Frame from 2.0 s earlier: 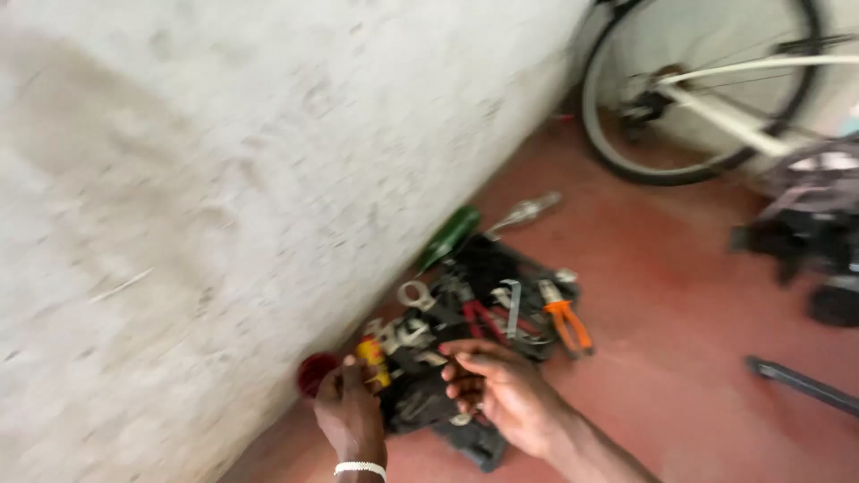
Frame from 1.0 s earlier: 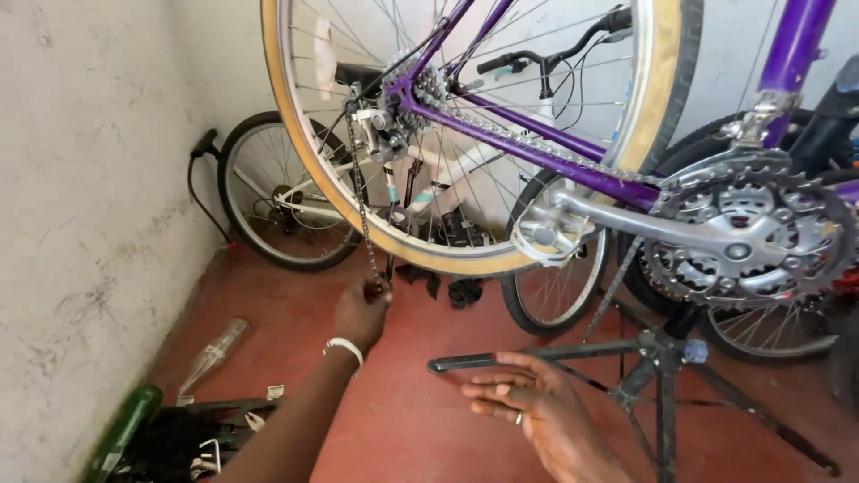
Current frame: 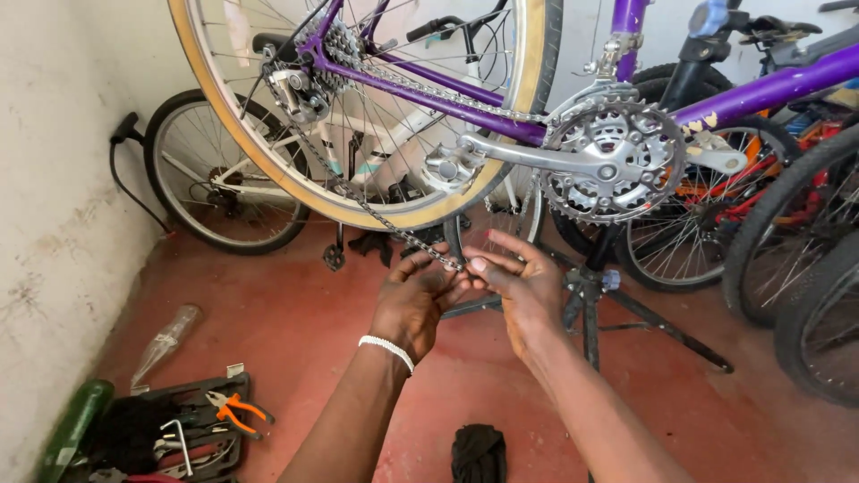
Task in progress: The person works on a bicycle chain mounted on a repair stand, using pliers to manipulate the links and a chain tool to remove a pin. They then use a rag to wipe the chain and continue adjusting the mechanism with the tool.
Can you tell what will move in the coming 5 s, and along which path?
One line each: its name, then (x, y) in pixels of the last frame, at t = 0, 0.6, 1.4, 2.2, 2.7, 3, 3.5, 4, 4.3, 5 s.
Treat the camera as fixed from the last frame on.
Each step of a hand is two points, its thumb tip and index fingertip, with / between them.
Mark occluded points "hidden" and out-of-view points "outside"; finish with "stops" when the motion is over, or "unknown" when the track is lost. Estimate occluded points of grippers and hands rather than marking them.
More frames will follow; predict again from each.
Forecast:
silver bicycle chain: (392, 228) (375, 226) (381, 233) (383, 222) (381, 231) (381, 226) (376, 233) (375, 233) (375, 232) (371, 240)
left hand: (446, 271)/(438, 254) (452, 256)/(426, 228) (458, 261)/(442, 247) (468, 270)/(456, 264) (458, 272)/(448, 259) (463, 271)/(452, 257) (457, 265)/(442, 255) (456, 275)/(449, 263) (456, 273)/(445, 261) (446, 280)/(441, 270)
right hand: (478, 265)/(492, 233) (474, 264)/(484, 238) (473, 267)/(486, 240) (477, 258)/(489, 232) (460, 262)/(471, 228) (461, 259)/(474, 224) (470, 259)/(484, 226) (465, 263)/(469, 232) (460, 266)/(466, 235) (457, 289)/(462, 259)

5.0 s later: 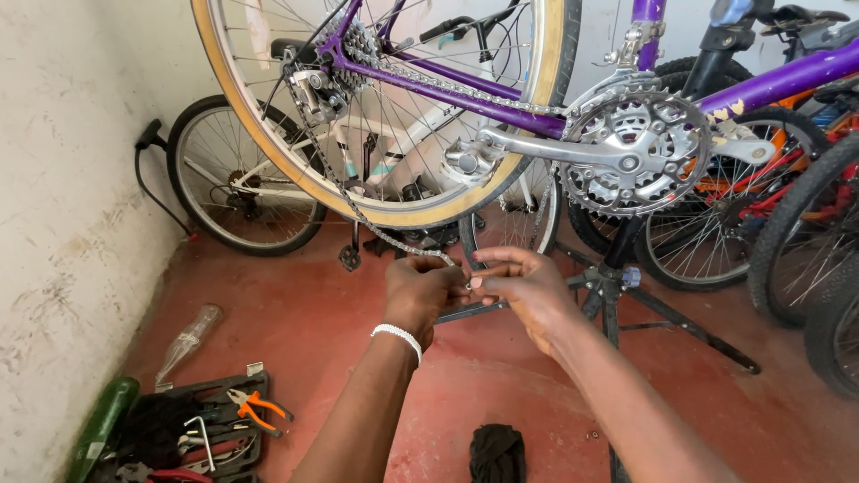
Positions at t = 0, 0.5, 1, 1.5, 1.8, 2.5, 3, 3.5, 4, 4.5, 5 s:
left hand: (462, 276)/(456, 267) (452, 268)/(441, 260) (456, 253)/(444, 251) (454, 246)/(447, 247) (451, 249)/(444, 249) (452, 251)/(440, 254) (455, 247)/(447, 246) (461, 251)/(456, 247) (461, 252)/(452, 251) (461, 249)/(452, 252) (455, 248)/(449, 249)
right hand: (473, 285)/(477, 255) (467, 280)/(473, 245) (468, 264)/(480, 231) (482, 261)/(480, 237) (490, 260)/(472, 244) (494, 264)/(470, 255) (493, 270)/(481, 258) (481, 271)/(475, 251) (487, 271)/(479, 251) (495, 261)/(473, 240) (498, 269)/(467, 251)

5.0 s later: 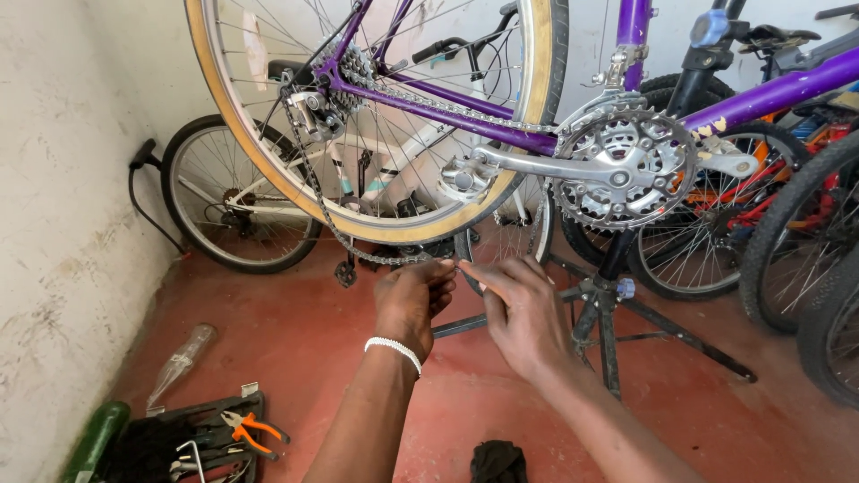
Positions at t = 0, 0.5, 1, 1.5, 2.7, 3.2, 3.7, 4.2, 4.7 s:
silver bicycle chain: (373, 259) (376, 260) (385, 257) (383, 256) (388, 251) (390, 252) (385, 259) (387, 258) (395, 249)
left hand: (449, 263)/(443, 265) (449, 264)/(438, 264) (463, 271)/(460, 272) (470, 273)/(449, 277) (475, 274)/(462, 270) (473, 269)/(462, 267) (467, 266)/(453, 267) (465, 263)/(449, 269) (478, 278)/(464, 279)
right hand: (491, 284)/(460, 266) (494, 291)/(478, 278) (475, 266)/(483, 261) (485, 266)/(513, 235) (489, 255)/(506, 253) (521, 236)/(481, 255) (528, 235)/(489, 249) (507, 254)/(491, 257) (523, 274)/(524, 271)

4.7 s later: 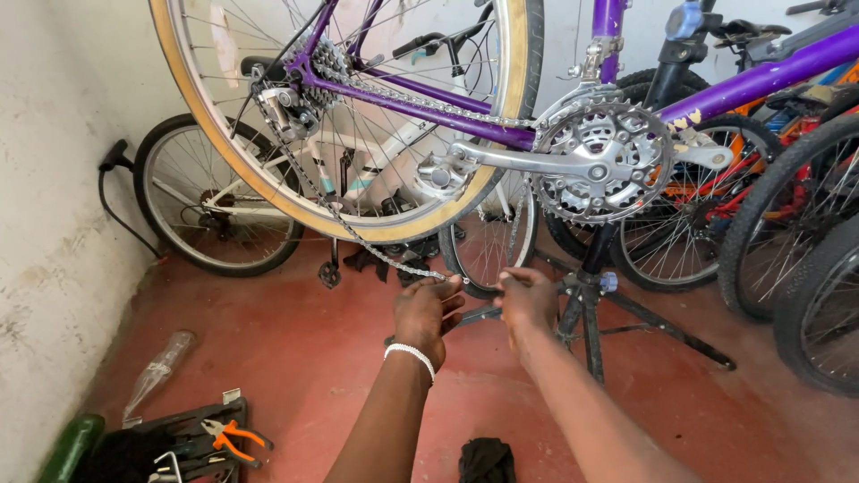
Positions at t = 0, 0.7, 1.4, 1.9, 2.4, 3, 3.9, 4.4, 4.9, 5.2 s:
silver bicycle chain: (376, 254) (374, 254) (362, 264) (360, 266) (359, 265) (356, 265) (360, 271) (359, 264) (355, 261) (349, 266)
left hand: (459, 280)/(445, 282) (451, 266)/(442, 266) (437, 264)/(432, 264) (434, 268)/(434, 266) (435, 278)/(430, 273) (435, 277)/(429, 272) (435, 277)/(426, 281) (433, 274)/(433, 279) (435, 262)/(426, 271) (434, 262)/(428, 272)
right hand: (505, 275)/(507, 272) (465, 275)/(464, 294) (461, 260)/(468, 270) (456, 266)/(470, 270) (458, 273)/(469, 273) (461, 274)/(468, 270) (453, 279)/(457, 273) stops

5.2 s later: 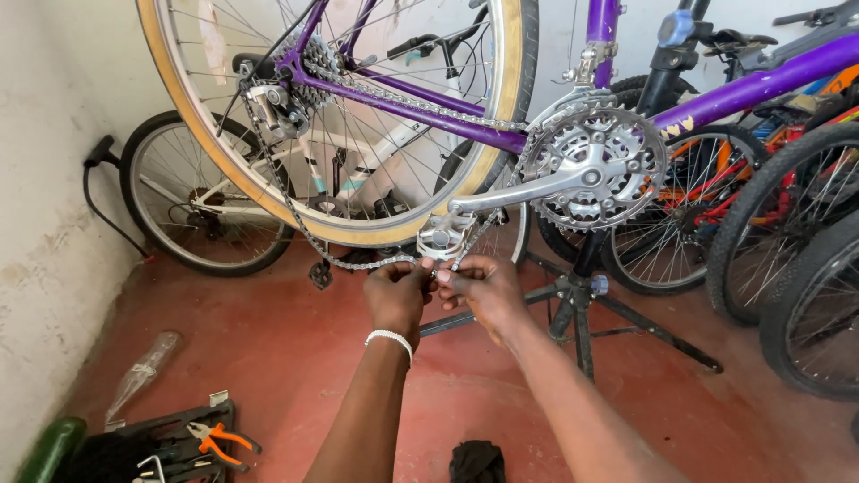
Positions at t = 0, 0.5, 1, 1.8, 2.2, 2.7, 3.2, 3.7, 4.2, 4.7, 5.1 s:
silver bicycle chain: (341, 264) (344, 260) (344, 260) (345, 261) (347, 262) (359, 251) (345, 247) (352, 241) (354, 223) stops
left hand: (427, 261)/(421, 271) (423, 257)/(417, 269) (424, 255)/(416, 268) (426, 259)/(416, 267) (426, 260)/(415, 270) (446, 260)/(437, 268) (449, 255)/(439, 258) (448, 262)/(438, 265) (460, 263)/(444, 265) (459, 266)/(452, 270) (453, 262)/(447, 270)
right hand: (442, 276)/(445, 273) (438, 271)/(450, 281) (443, 272)/(453, 273) (441, 266)/(450, 272) (433, 274)/(439, 272) (459, 280)/(461, 278) (469, 262)/(473, 275) (466, 274)/(466, 282) (480, 277)/(479, 285) (457, 282)/(464, 281) (455, 276)/(459, 273)

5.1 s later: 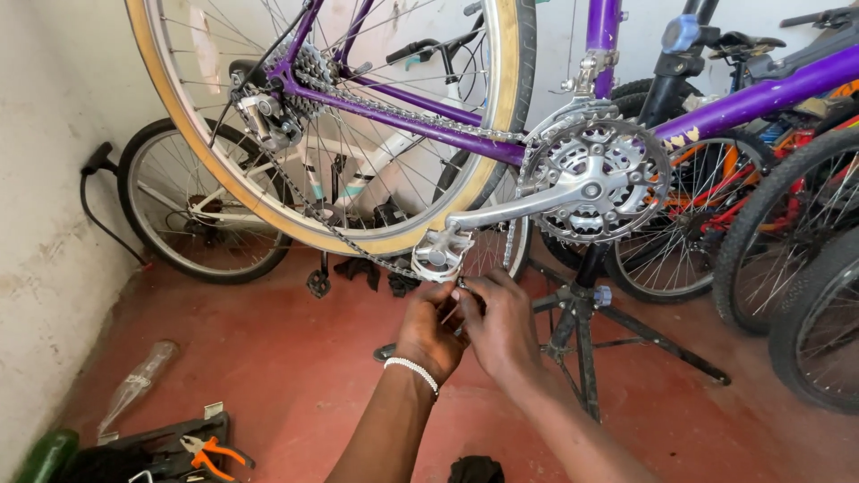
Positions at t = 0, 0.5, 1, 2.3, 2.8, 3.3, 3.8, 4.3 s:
left hand: (455, 276)/(449, 284) (452, 288)/(448, 293) (450, 293)/(441, 298) (450, 283)/(455, 304) (445, 279)/(450, 297) (449, 283)/(461, 289) (454, 289)/(466, 294) (446, 296)/(466, 292)
right hand: (456, 291)/(460, 287) (460, 295)/(452, 285) (464, 296)/(461, 293) (489, 290)/(481, 291) (485, 289)/(479, 284) (475, 288)/(485, 296) (484, 295)/(491, 312) (475, 291)/(476, 302)

